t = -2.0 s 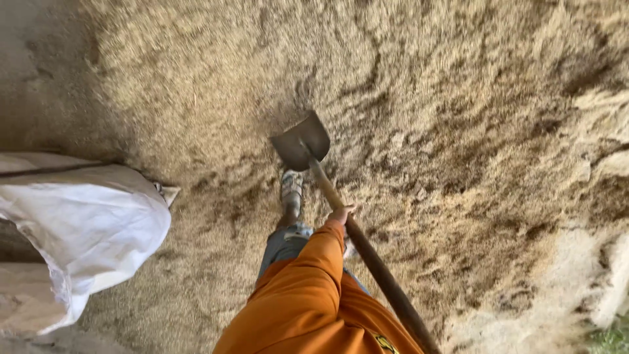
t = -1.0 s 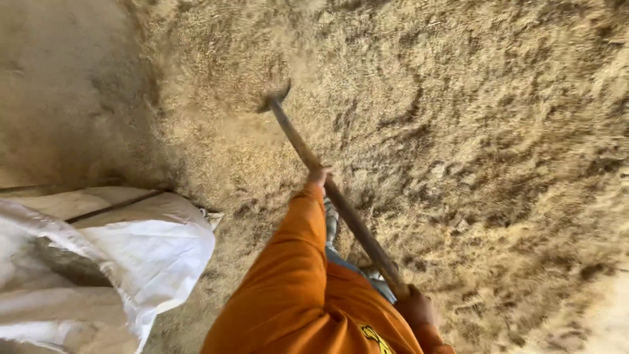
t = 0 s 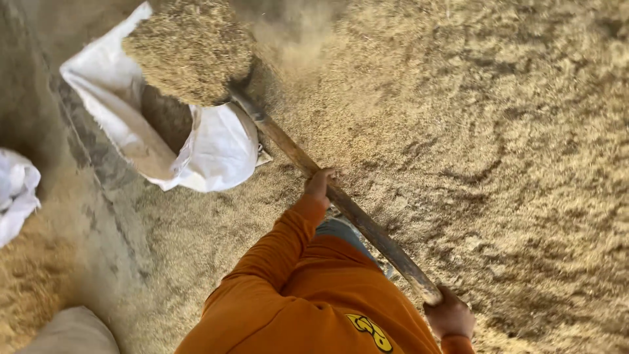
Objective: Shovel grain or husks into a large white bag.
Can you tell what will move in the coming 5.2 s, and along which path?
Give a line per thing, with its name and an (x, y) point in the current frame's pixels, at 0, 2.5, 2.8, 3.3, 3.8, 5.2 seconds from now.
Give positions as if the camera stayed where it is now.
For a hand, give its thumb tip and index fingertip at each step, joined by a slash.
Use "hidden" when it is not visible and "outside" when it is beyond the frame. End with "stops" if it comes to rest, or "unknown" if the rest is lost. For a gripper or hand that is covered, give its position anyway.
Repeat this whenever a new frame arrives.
wooden-handled metal shovel: (301, 159) (439, 190) (442, 148) (443, 117) (400, 142) (210, 155)
left hand: (333, 168)/(331, 175) (456, 210)/(443, 217) (461, 162)/(451, 168) (458, 131)/(452, 137) (411, 156)/(409, 163) (247, 163)/(232, 170)
right hand: (427, 297)/(435, 286) outside (458, 298)/(459, 306) (473, 254)/(473, 264) (498, 301)/(493, 294) (355, 262)/(346, 252)

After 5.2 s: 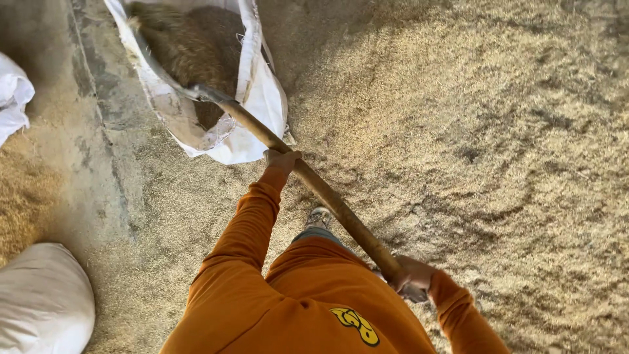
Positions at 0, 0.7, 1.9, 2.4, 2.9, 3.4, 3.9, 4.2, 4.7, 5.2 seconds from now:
wooden-handled metal shovel: (265, 136) (319, 155) (427, 217) (430, 199) (460, 168) (454, 161) (427, 171) (394, 188) (300, 202) (250, 153)
left hand: (300, 154)/(279, 155) (346, 165)/(343, 162) (446, 246)/(440, 248) (451, 219)/(439, 223) (462, 187)/(449, 191) (459, 180)/(455, 183) (438, 186)/(436, 192) (412, 198)/(409, 202) (330, 208)/(332, 206) (280, 170)/(274, 172)
right hand: (395, 287)/(383, 271) (443, 311)/(456, 298) unknown

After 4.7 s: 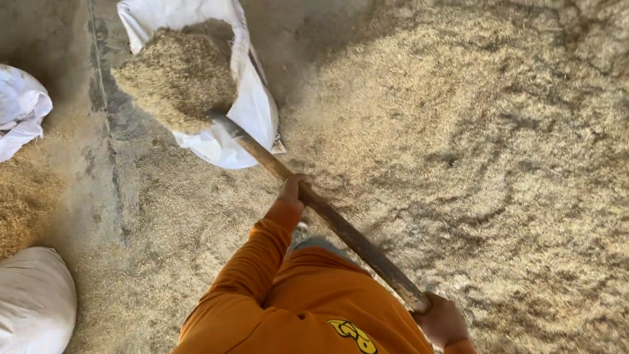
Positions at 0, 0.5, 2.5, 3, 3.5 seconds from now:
wooden-handled metal shovel: (277, 168) (238, 133) (434, 226) (424, 204) (431, 180)
left hand: (305, 176)/(308, 177) (265, 150)/(259, 154) (444, 251)/(437, 252) (432, 231)/(425, 234) (451, 195)/(444, 194)
right hand: (411, 311)/(421, 299) (334, 283)/(334, 281) unknown

